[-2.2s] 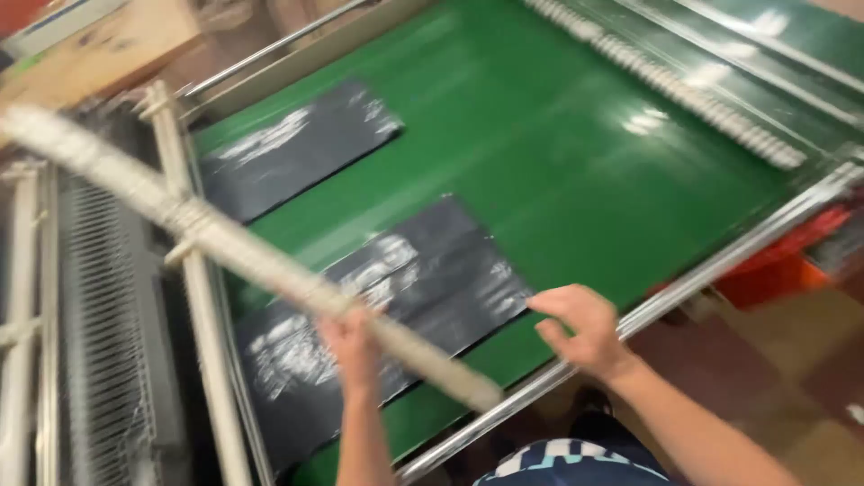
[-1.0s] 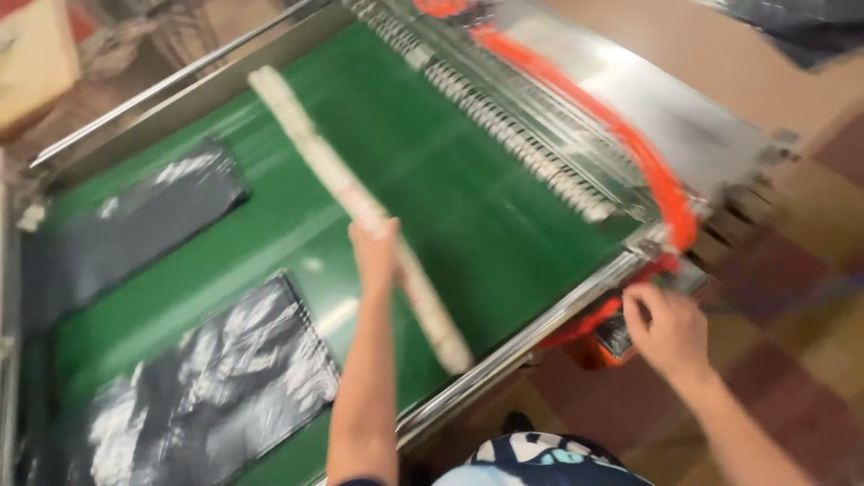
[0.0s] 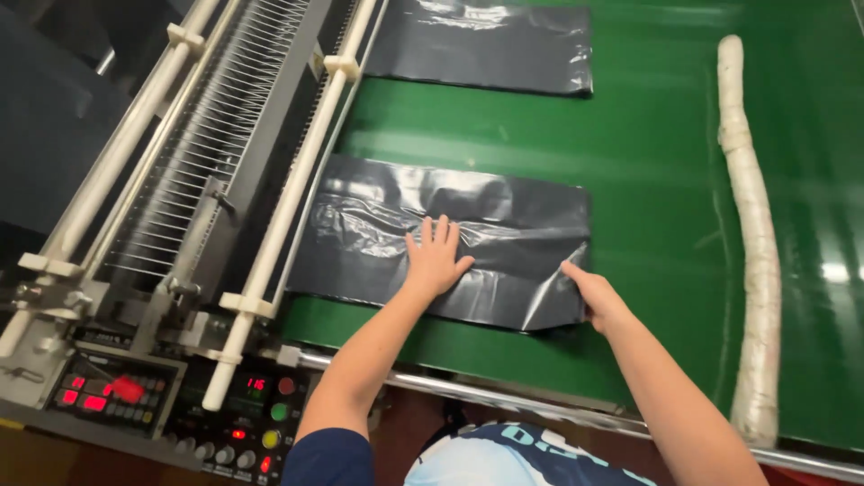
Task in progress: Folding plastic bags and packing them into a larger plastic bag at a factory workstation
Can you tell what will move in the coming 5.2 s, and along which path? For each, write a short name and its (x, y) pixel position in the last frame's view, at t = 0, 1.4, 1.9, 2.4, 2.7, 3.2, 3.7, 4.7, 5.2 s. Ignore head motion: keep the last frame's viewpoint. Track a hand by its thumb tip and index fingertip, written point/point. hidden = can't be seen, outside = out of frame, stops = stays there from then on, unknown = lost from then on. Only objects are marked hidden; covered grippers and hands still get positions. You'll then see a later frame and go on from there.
stack of black plastic bags: (443, 246) (470, 256) (468, 268) (470, 267) (484, 278) (495, 294) (518, 282) (541, 279) (535, 303)
left hand: (471, 259)/(454, 228) (452, 205)/(488, 224) (418, 237)/(410, 235) (414, 226)/(399, 229) (435, 218)/(414, 220) (462, 241)/(430, 230) (484, 211)/(477, 199) (510, 197)/(568, 222) (486, 243)/(484, 251)
right hand: (558, 262)/(568, 277) (502, 214)/(494, 175) (539, 207)/(547, 187) (548, 208)/(553, 206) (574, 241)/(581, 237) (537, 231)/(549, 205) (552, 213)/(555, 202) (610, 215)/(612, 200) (631, 306)/(626, 301)

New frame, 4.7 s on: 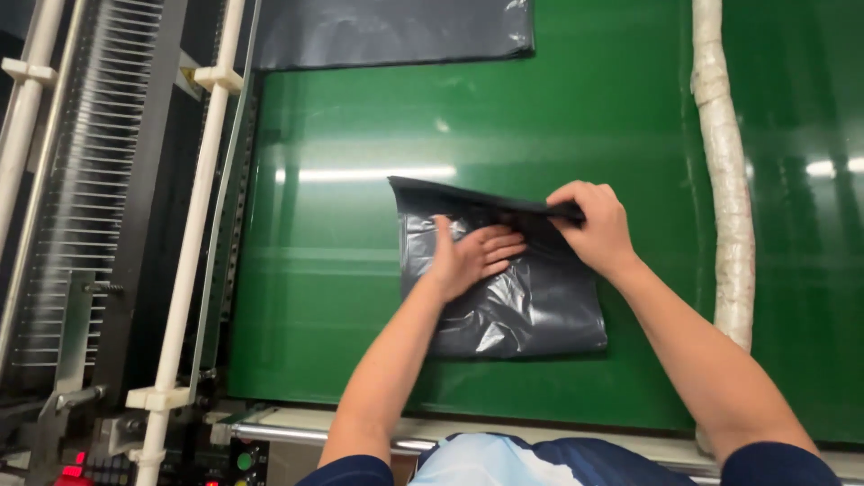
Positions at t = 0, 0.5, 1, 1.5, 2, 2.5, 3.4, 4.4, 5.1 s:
stack of black plastic bags: (502, 277) (501, 299) (503, 296) (508, 300) (514, 306) stops
stack of black plastic bags: (394, 30) (394, 30) (394, 30) (394, 30) (394, 30) (394, 30) outside (488, 142) (463, 133)
left hand: (436, 216)/(513, 227) (426, 261)/(430, 265) (506, 321)/(502, 279) (468, 383)/(463, 313) (480, 217)/(472, 194) (501, 80)/(486, 38) (514, 50)/(500, 27) (511, 191)/(497, 202) (384, 113)/(368, 116)
right hand: (555, 219)/(552, 206) (586, 323)/(577, 324) (503, 357)/(499, 290) (550, 332)/(548, 278) (581, 184)/(578, 169) (563, 24)/(539, 48) (558, 8)/(523, 14) (628, 178)/(642, 189) (541, 144)/(549, 143)

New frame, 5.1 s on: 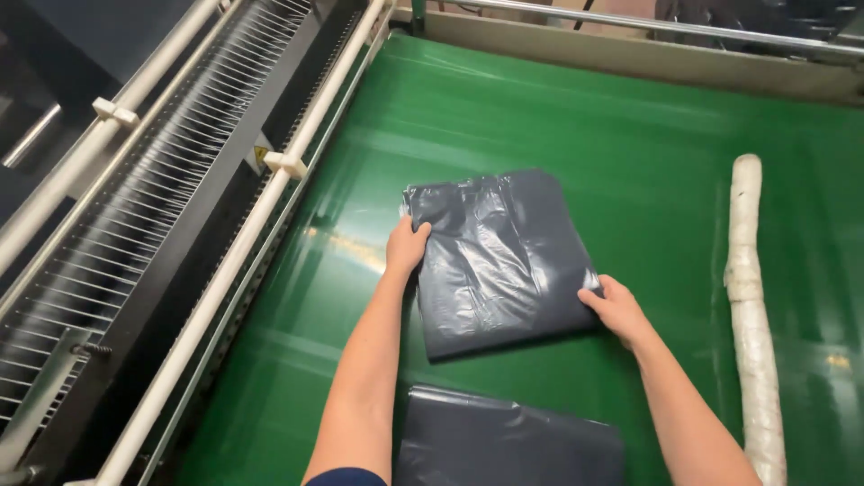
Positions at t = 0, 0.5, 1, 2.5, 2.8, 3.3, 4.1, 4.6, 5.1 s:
stack of black plastic bags: (502, 263) (502, 290) (503, 283) (500, 325) (496, 328) (508, 327) (499, 340) (515, 356) (512, 456)
left hand: (429, 224)/(412, 220) (469, 255)/(462, 232) (537, 319)/(530, 283) (503, 343)/(497, 303) (486, 394)/(468, 325) (464, 365)/(452, 340) (474, 377)/(460, 321) (481, 401)/(476, 366) outside
right hand: (575, 293)/(583, 292) (566, 303)/(589, 292) (527, 249)/(562, 243) (491, 361)/(494, 311) (557, 392)/(554, 335) (561, 356)/(554, 330) (533, 377)/(554, 319) (555, 422)/(577, 360) outside

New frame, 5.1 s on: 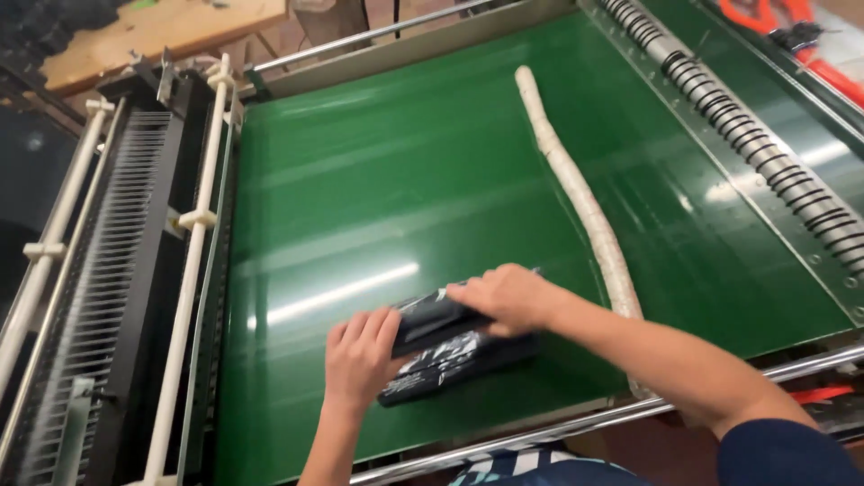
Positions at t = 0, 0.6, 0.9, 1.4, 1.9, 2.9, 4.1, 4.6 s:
stack of black plastic bags: (439, 319) (435, 383) (507, 455) outside outside outside outside outside
left hand: (421, 346)/(394, 317) (382, 344)/(396, 335) (463, 392)/(474, 386) outside outside outside outside/(856, 217) outside
right hand: (479, 331)/(451, 291) (512, 428)/(502, 388) outside outside outside outside outside outside

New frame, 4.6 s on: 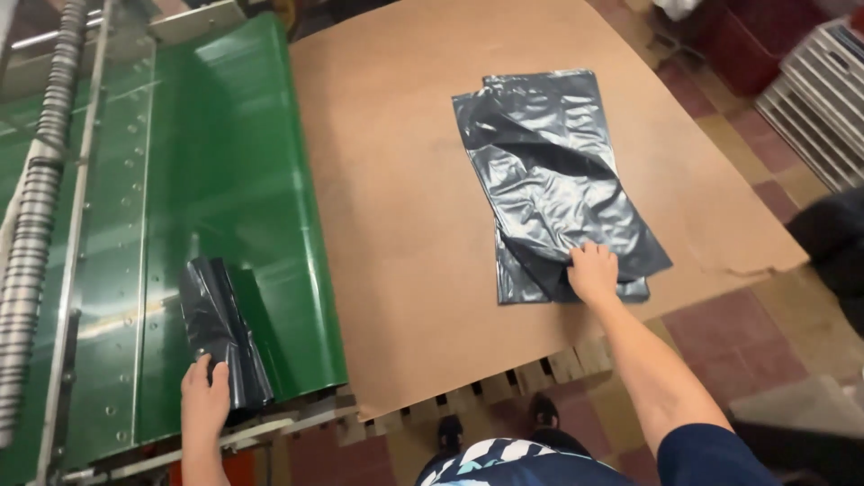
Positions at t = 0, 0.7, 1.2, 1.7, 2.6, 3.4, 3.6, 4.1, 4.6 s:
stack of black plastic bags: (224, 335) (210, 362) stops
crumpled black plastic bag: (556, 189) (580, 225) (579, 286) (550, 335) (557, 347) (551, 338) (544, 341) (556, 344) (563, 344)
left hand: (218, 362)/(208, 354) (558, 310)/(523, 269) (505, 328)/(507, 318) (551, 384)/(497, 370) (523, 407)/(526, 398) (611, 396)/(600, 378) (615, 392)/(607, 377) (616, 385)/(614, 392) (602, 393)/(598, 390)
right hand: (572, 265)/(575, 255) (579, 243)/(586, 251) (619, 337)/(603, 326) (619, 318)/(612, 316) (602, 316)/(604, 318) (615, 343)/(643, 339) (627, 369)/(642, 347) (654, 377)/(650, 347) (668, 358)/(670, 343)

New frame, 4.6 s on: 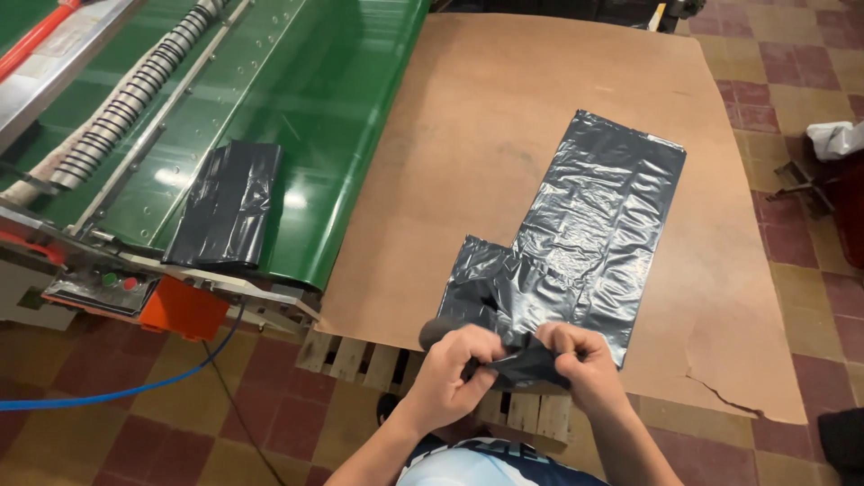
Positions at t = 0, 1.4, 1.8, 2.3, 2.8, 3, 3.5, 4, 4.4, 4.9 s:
crumpled black plastic bag: (493, 324) (470, 293) (525, 275) (510, 295) (519, 281) (534, 287) (439, 331) (451, 353) (452, 354) (445, 322)
flat glossy black plastic bag: (597, 232) (597, 232) (597, 232) (597, 232) (597, 232) (597, 232) (597, 231) (594, 227) (623, 245) (622, 234)
left hand: (494, 364)/(492, 359) (505, 326)/(479, 272) (450, 250)/(429, 258) (394, 215)/(396, 225) (396, 237)/(415, 238) (395, 254)/(398, 249) (380, 275)/(388, 270) (404, 340)/(397, 346) (425, 352)/(400, 358) (354, 215)/(355, 212)
right hand: (560, 359)/(579, 363) (502, 319)/(499, 320) (595, 308)/(605, 307) (637, 299)/(620, 292) (661, 273)/(639, 243) (664, 257)/(628, 239) (602, 301)/(622, 310) (598, 315)/(606, 313) (665, 325)/(697, 325) (563, 386)/(515, 367)

